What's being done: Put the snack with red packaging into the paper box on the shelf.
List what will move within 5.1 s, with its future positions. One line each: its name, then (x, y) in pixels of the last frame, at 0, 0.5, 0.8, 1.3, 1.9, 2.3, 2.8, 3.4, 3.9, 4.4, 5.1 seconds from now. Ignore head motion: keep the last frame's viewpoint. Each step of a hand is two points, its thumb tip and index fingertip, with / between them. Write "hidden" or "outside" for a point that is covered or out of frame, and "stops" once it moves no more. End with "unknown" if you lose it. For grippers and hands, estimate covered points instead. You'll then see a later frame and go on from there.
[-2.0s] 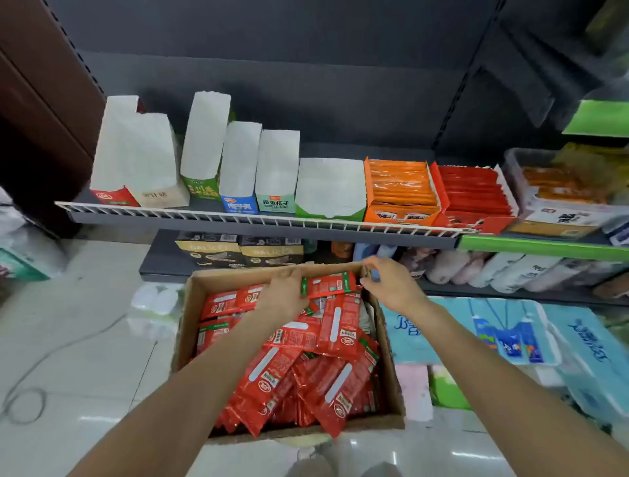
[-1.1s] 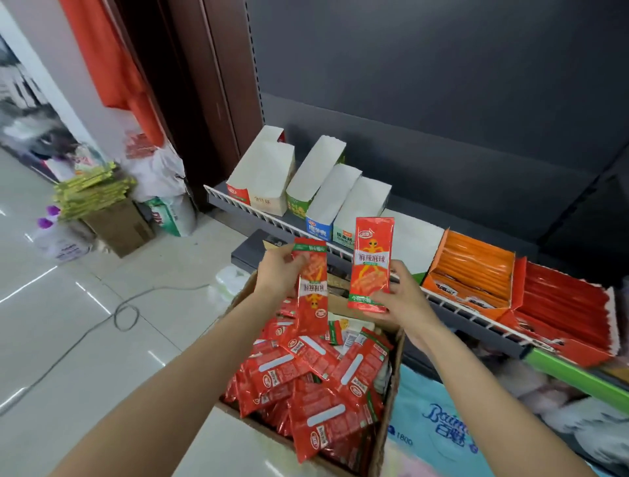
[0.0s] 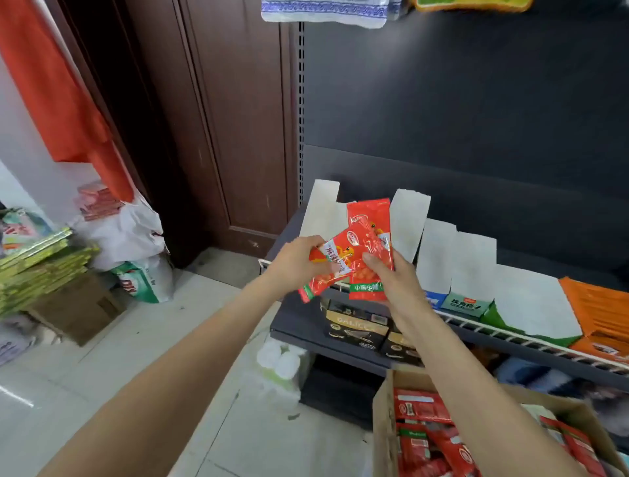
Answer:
red snack packet: (371, 246) (342, 194) (334, 185) (337, 165) (327, 184) (331, 191) (331, 203) (328, 194) stops
red snack packet: (337, 258) (310, 191) (312, 177) (318, 188) (334, 166) (336, 175) hidden hidden hidden hidden hidden
left hand: (341, 263)/(332, 250) (306, 186)/(311, 189) (314, 172)/(322, 177) (317, 198)/(317, 181) (310, 202)/(319, 180) (309, 204)/(319, 181) (313, 206)/(323, 180) (324, 171)/(330, 165) (409, 217)/(417, 219) (519, 393)/(523, 395) (527, 448)/(522, 439)
right hand: (363, 249)/(364, 243) (335, 189)/(333, 188) (322, 178)/(332, 176) (325, 161)/(336, 161) (317, 174)/(334, 168) (322, 183)/(335, 180) (327, 183)/(334, 176) (335, 179)/(339, 173) (428, 247)/(424, 242) (552, 435)/(551, 423) outside/(621, 455)

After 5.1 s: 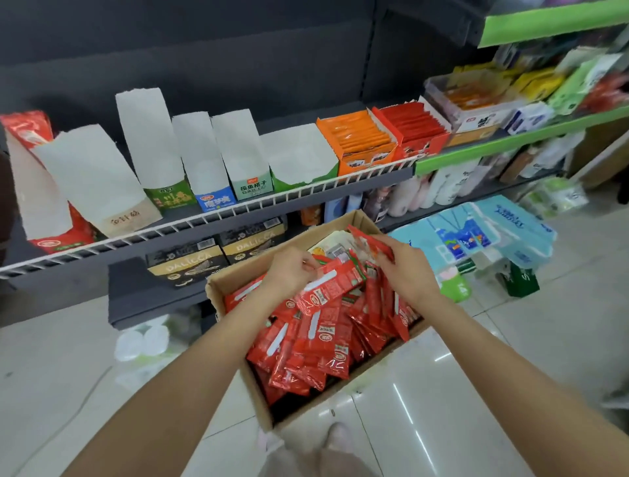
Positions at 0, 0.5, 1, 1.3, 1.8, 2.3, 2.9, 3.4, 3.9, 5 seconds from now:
bunch of red snack packets: (369, 248) (343, 227) (223, 227) (81, 201) outside (11, 113) (10, 100) (35, 132) (45, 160) (18, 159)
left hand: (320, 270)/(319, 265) (314, 224)/(319, 223) (216, 196)/(215, 190) (49, 174)/(59, 175) outside outside (6, 139)/outside outside (2, 124)/(8, 120) (61, 196)/(72, 196)
right hand: (376, 251)/(369, 233) (352, 222)/(355, 222) (238, 191)/(228, 193) (51, 210)/(70, 176) outside outside/(3, 83) outside (8, 108)/(18, 101) (19, 122)/(22, 113) (105, 199)/(105, 197)

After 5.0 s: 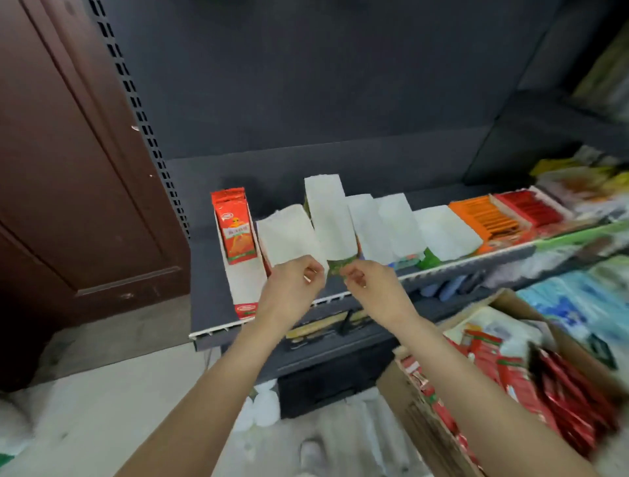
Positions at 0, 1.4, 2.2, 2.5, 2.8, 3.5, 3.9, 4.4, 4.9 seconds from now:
bunch of red snack packets: hidden (519, 362) (325, 289) (245, 238) (229, 190) (229, 198) (234, 220) (236, 236) (233, 225)
left hand: (319, 274)/(324, 274) (508, 335)/(491, 328) (315, 264)/(308, 255) (226, 213)/(219, 194) (207, 166)/(204, 157) (207, 177)/(209, 170) (216, 197)/(220, 188) (221, 204)/(220, 194) (240, 229)/(243, 225)
right hand: (347, 278)/(339, 274) (567, 338)/(553, 335) (320, 304)/(316, 265) (238, 242)/(239, 229) (223, 193)/(226, 184) (227, 201)/(229, 190) (232, 204)/(233, 192) (235, 204)/(234, 197) (266, 222)/(261, 219)

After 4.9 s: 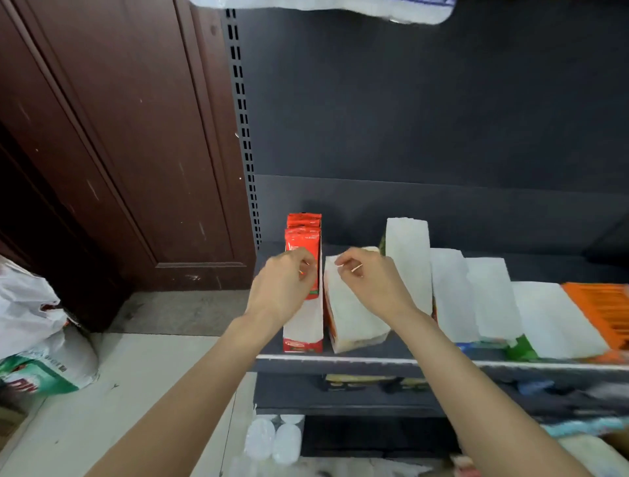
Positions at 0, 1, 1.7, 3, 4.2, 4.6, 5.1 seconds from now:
bunch of red snack packets: hidden outside outside (305, 292) (304, 268) (302, 278) (299, 273)
left hand: (309, 266)/(314, 261) outside outside (293, 263)/(293, 259) (292, 241)/(295, 233) (293, 233)/(292, 225) (347, 290)/(351, 289)
right hand: (338, 264)/(333, 259) outside outside (315, 287)/(313, 272) (309, 239)/(312, 232) (311, 238)/(312, 230) (390, 311)/(378, 301)

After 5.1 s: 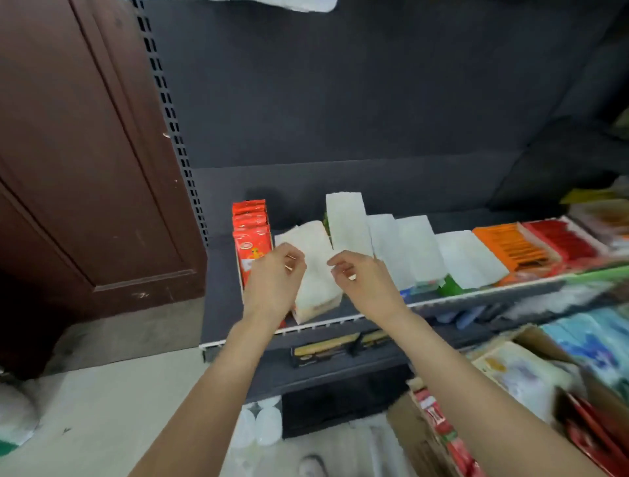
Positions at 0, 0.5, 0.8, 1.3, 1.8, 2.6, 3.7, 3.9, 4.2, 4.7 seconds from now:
bunch of red snack packets: hidden hidden (619, 443) outside outside (285, 317) (254, 250) (257, 263) (258, 269) (258, 260)
left hand: (297, 256)/(301, 255) (523, 384)/(515, 378) (610, 452)/(598, 425) outside outside (292, 318)/(273, 289) (249, 247)/(241, 234) (244, 240)/(240, 219) (243, 239)/(246, 230) (258, 247)/(261, 244)
right hand: (337, 268)/(327, 263) (550, 410)/(536, 386) (621, 474)/(625, 407) outside outside (298, 290)/(294, 280) (253, 229)/(252, 220) (257, 246)/(254, 237) (256, 242)/(258, 235) (297, 242)/(290, 236)

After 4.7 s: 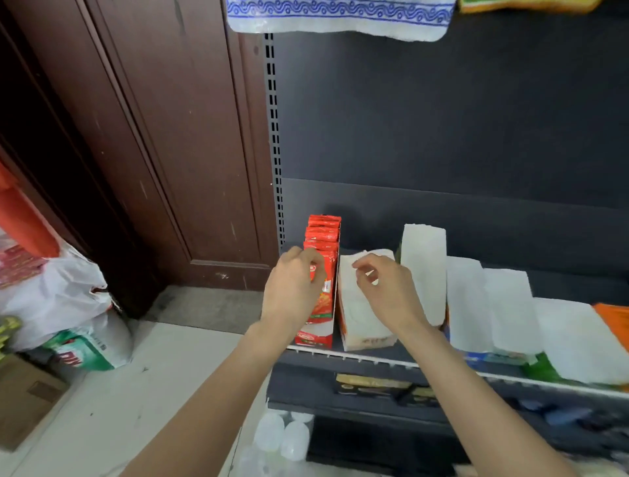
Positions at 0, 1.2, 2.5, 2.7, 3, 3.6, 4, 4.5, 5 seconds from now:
bunch of red snack packets: hidden outside (405, 442) (325, 370) (312, 292) (316, 262) (313, 281) (313, 297) (320, 317)
left hand: (318, 263)/(322, 261) outside (409, 436)/(392, 393) (323, 360)/(311, 344) (303, 300)/(305, 276) (299, 233)/(297, 235) (302, 258)/(304, 248) (309, 266)/(316, 253) (331, 285)/(340, 275)
right hand: (359, 268)/(353, 260) outside (410, 427)/(428, 387) (328, 356)/(337, 340) (311, 284)/(312, 269) (316, 251)/(323, 236) (310, 267)/(316, 242) (311, 274)/(314, 251) (351, 281)/(347, 267)

